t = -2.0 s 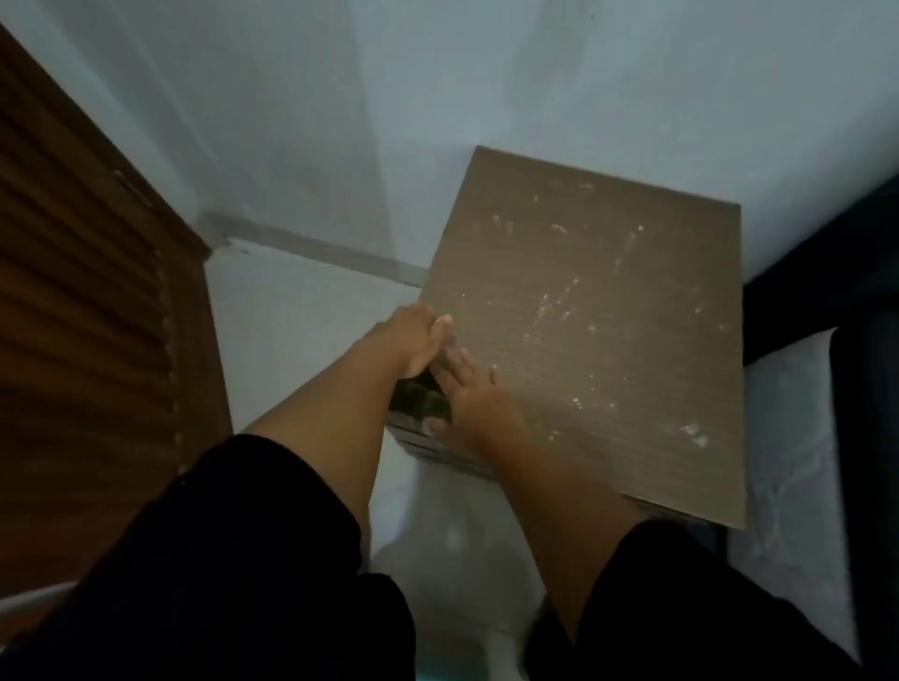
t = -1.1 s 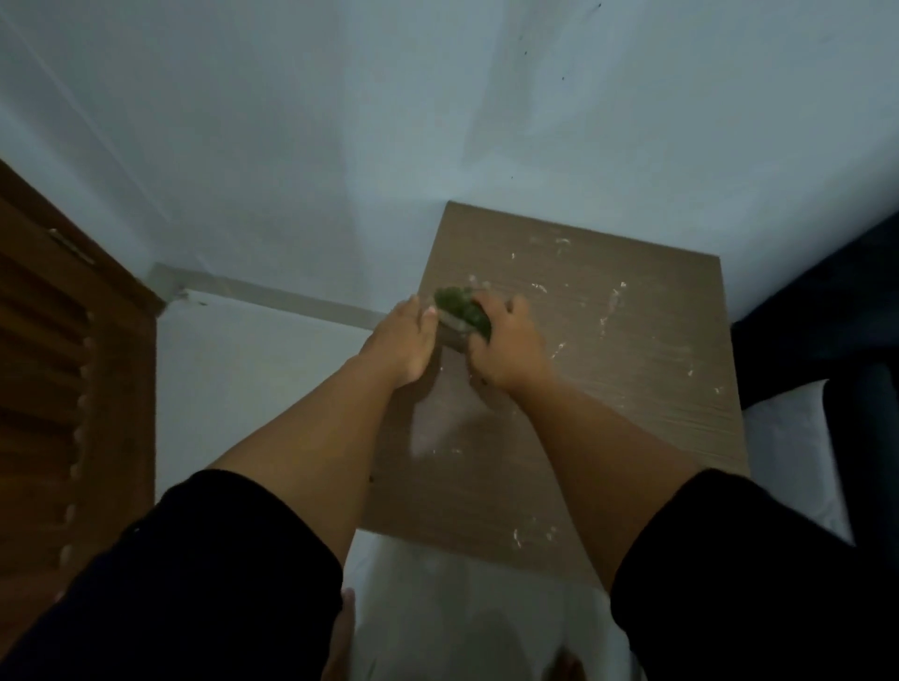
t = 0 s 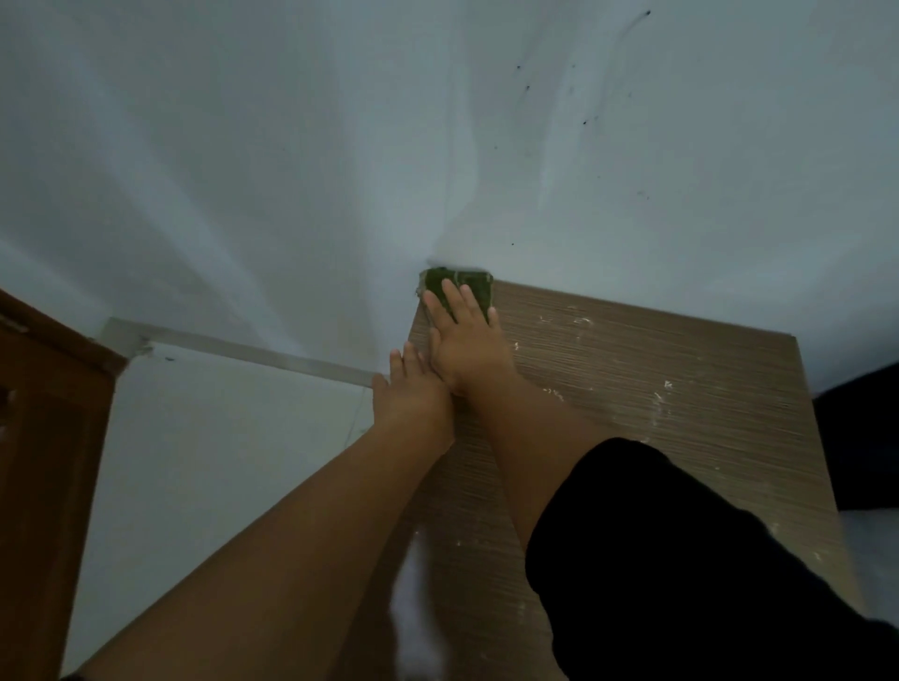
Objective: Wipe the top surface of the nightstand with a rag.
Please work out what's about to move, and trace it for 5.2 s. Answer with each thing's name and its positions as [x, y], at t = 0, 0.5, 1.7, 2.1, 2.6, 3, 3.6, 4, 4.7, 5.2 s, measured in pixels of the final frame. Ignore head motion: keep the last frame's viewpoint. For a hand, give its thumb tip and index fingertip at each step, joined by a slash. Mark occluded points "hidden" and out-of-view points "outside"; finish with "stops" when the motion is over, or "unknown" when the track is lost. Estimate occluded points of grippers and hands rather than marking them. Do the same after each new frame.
green rag: [457, 292] [588, 307] [704, 338] [417, 363] [448, 376] [549, 387] [755, 430] [858, 496] [412, 455] [451, 478]
left hand: [443, 426]/[420, 342] [545, 442]/[523, 371] [493, 462]/[446, 398] [403, 514]/[394, 433] [407, 499]/[392, 434] [498, 513]/[485, 450] [596, 512]/[566, 460] [595, 509]/[565, 457] [331, 482]/[359, 506] [365, 526]/[362, 515]
right hand: [432, 324]/[430, 285] [568, 341]/[562, 298] [690, 384]/[703, 317] [402, 407]/[405, 342] [424, 423]/[428, 363] [525, 432]/[527, 375] [728, 476]/[733, 411] [829, 512]/[836, 476] [389, 508]/[402, 427] [429, 537]/[427, 467]

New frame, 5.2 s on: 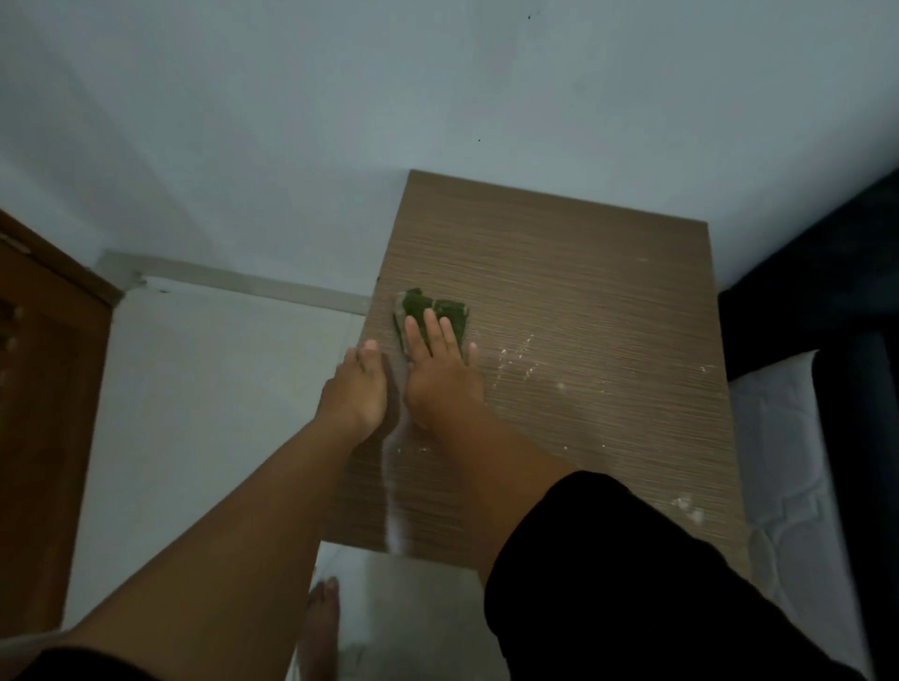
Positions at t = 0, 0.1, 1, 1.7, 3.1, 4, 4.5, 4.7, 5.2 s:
green rag: [431, 317] [465, 320] [717, 366] [456, 338] [693, 430] [387, 461] [384, 468] [404, 470] [530, 490]
left hand: [367, 340]/[362, 351] [396, 347]/[384, 350] [542, 379]/[514, 355] [369, 331]/[360, 368] [513, 383]/[486, 369] [345, 357]/[351, 391] [374, 378]/[362, 407] [375, 403]/[351, 406] [451, 472]/[404, 447]
right hand: [415, 359]/[412, 312] [452, 364]/[449, 314] [694, 408]/[701, 351] [446, 393]/[465, 315] [660, 470]/[689, 415] [355, 511]/[379, 431] [353, 531]/[357, 451] [363, 531]/[373, 454] [507, 539]/[510, 474]

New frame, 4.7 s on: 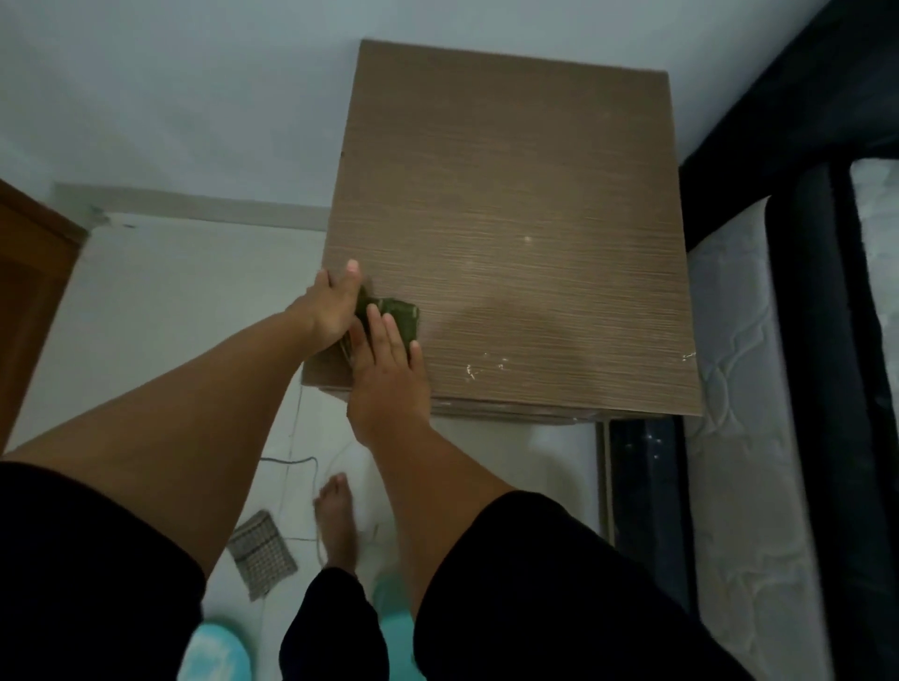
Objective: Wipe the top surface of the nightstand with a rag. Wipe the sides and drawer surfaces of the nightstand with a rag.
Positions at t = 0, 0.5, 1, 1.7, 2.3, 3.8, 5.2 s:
green rag: [388, 322] [503, 328] [589, 334] [708, 357] [725, 349] [709, 371] [602, 429]
left hand: [352, 259]/[332, 278] [429, 310]/[385, 303] [481, 339]/[454, 306] [546, 364]/[540, 308] [642, 347]/[653, 303] [624, 350]/[645, 308] [427, 375]/[428, 346]
right hand: [357, 376]/[357, 309] [485, 372]/[484, 316] [564, 370]/[571, 317] [693, 390]/[721, 350] [751, 366]/[729, 331] [716, 374]/[694, 354] [582, 437]/[599, 406]

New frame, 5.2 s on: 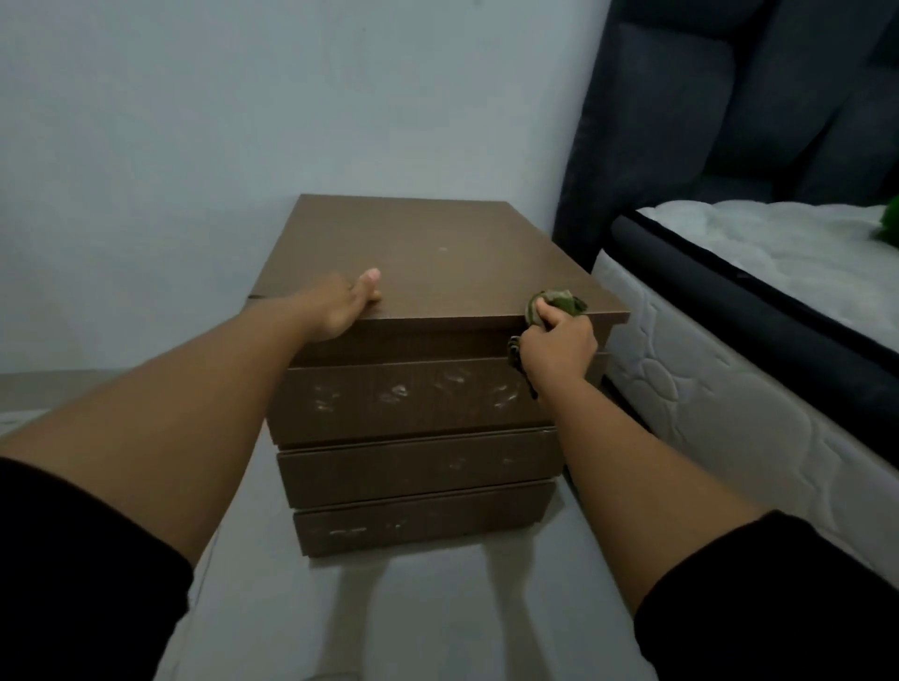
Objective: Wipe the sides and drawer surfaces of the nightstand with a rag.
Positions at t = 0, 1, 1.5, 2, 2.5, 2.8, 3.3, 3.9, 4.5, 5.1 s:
green rag: [551, 312] [290, 312] [318, 369] [329, 394] [340, 420] [231, 390] [294, 394] [499, 380] [642, 377] [597, 377]
brown wooden drawer: [428, 399] [428, 399] [428, 399] [450, 395] [454, 420] [456, 418] [455, 417] [439, 419] [447, 418] [445, 396]
left hand: [375, 268]/[372, 297] [203, 249]/[278, 292] [222, 339]/[230, 333] [249, 386]/[262, 361] [222, 403]/[238, 368] [216, 407]/[220, 372] [249, 402]/[265, 382] [400, 389]/[407, 376] [456, 383]/[469, 375] [447, 358]/[470, 296]
right hand: [537, 322]/[540, 297] [256, 350]/[259, 301] [324, 370]/[328, 352] [336, 397]/[343, 361] [321, 377]/[326, 385] [249, 404]/[239, 387] [311, 424]/[296, 387] [525, 402]/[501, 357] [637, 397]/[647, 372] [602, 382]/[620, 355]

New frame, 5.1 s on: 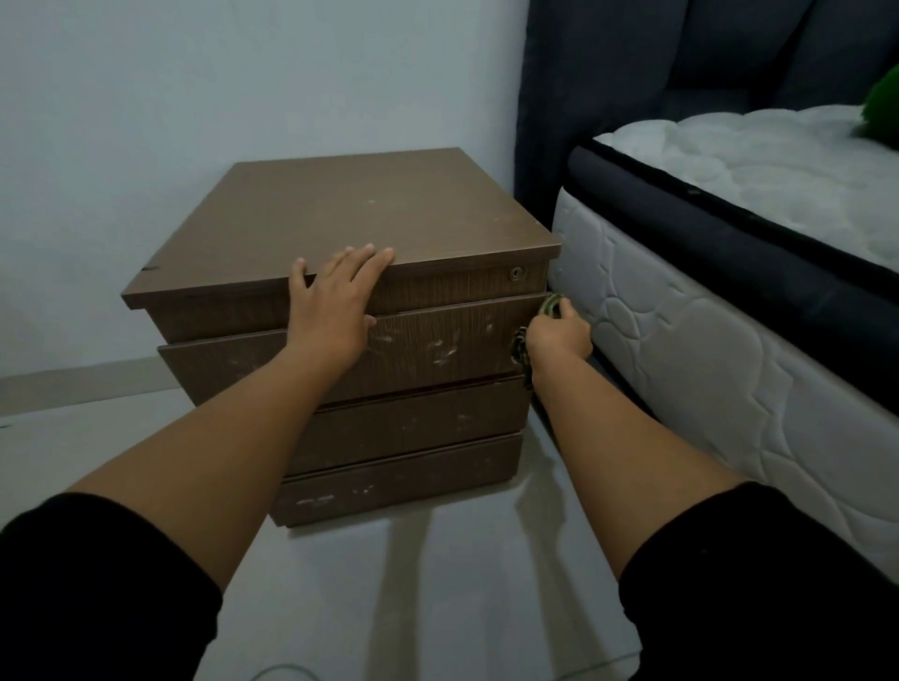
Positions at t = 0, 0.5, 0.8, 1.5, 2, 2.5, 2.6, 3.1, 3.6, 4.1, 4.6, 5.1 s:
green rag: [539, 320] [524, 315] [464, 329] [262, 350] [167, 394] [425, 334] [491, 333] [537, 330] [532, 337] [457, 350] [333, 369] [215, 386]
left hand: [369, 314]/[384, 244] [371, 286]/[368, 242] [293, 274]/[293, 251] [144, 276]/[178, 273] [135, 273]/[179, 273] [303, 282]/[304, 255] [340, 281]/[337, 250] [343, 275]/[343, 253] [344, 275]/[344, 258] [284, 278]/[295, 254] [167, 291]/[196, 269] [146, 288]/[184, 270]
right hand: [542, 325]/[564, 294] [524, 328]/[531, 313] [464, 340]/[469, 327] [264, 374]/[260, 354] [182, 400]/[179, 388] [419, 366]/[419, 351] [490, 361]/[496, 347] [534, 356]/[545, 331] [530, 359]/[529, 342] [453, 373]/[449, 354] [332, 389]/[327, 373] [212, 409]/[203, 397]

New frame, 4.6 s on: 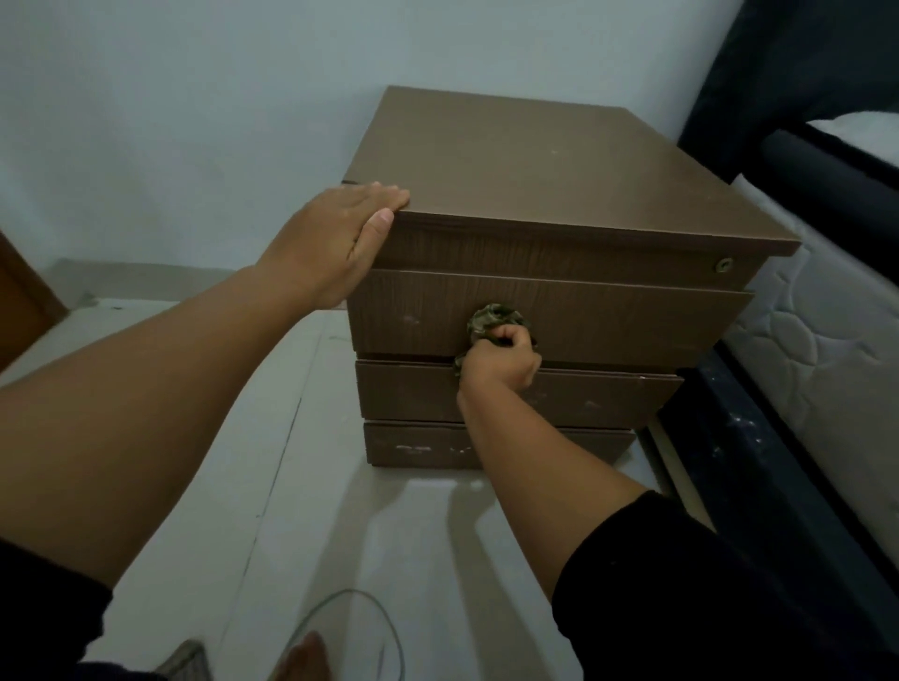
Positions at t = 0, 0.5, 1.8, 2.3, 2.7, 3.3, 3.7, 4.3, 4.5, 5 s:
green rag: [493, 326] [373, 318] [683, 397] [690, 363] [646, 360] [595, 387] [577, 406] [606, 431] [667, 386] [637, 393]
brown wooden drawer: [527, 399] [527, 399] [527, 399] [527, 399] [527, 399] [518, 399] [512, 396] [517, 426] stops
left hand: [386, 209]/[400, 191] [366, 202]/[389, 190] [543, 349]/[553, 302] [523, 354]/[549, 293] [518, 360]/[545, 302] [499, 399]/[510, 352] [493, 404]/[488, 352] [499, 429]/[486, 378] [464, 419]/[437, 374] [413, 390]/[372, 373]
right hand: [487, 346]/[486, 329] [366, 340]/[361, 326] [688, 408]/[699, 392] [689, 381]/[700, 365] [637, 382]/[647, 356] [606, 399]/[620, 368] [595, 408]/[604, 366] [622, 430]/[620, 395] [686, 401]/[692, 398] [671, 408]/[665, 392]

